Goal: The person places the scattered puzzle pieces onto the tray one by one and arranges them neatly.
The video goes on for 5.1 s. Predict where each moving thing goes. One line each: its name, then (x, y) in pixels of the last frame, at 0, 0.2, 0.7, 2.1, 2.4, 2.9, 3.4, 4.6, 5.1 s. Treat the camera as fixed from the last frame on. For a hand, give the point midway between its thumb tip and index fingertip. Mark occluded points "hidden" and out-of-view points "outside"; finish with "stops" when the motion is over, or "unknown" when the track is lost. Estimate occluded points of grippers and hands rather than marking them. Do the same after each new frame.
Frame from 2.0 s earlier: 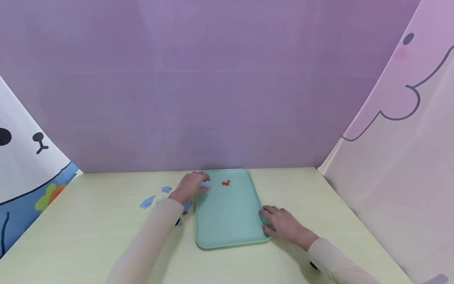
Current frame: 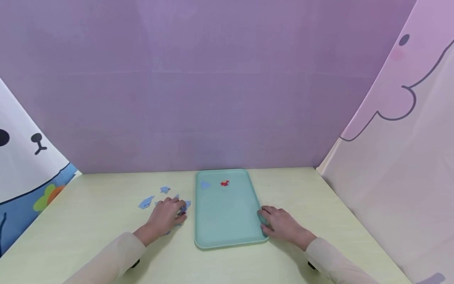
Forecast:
blue puzzle piece with magenta spot: (186, 207) (186, 206) (187, 206) (189, 199) (195, 199) (205, 197) (208, 194) stops
left hand: (183, 213) (183, 214) (182, 213) (185, 205) (191, 204) (200, 202) (203, 199) stops

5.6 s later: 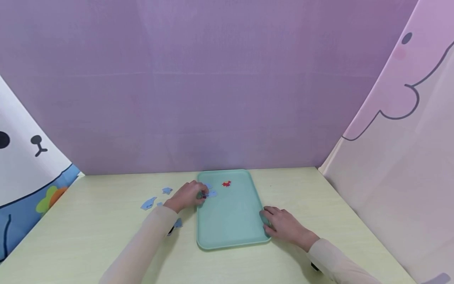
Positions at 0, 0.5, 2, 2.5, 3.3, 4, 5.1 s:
blue puzzle piece with yellow-green edge: (178, 223) (178, 223) (178, 223) (177, 223) (178, 224) (184, 217) (210, 208)
left hand: (204, 199) (200, 199) (179, 223) (178, 225) (178, 225) (184, 218) (212, 209)

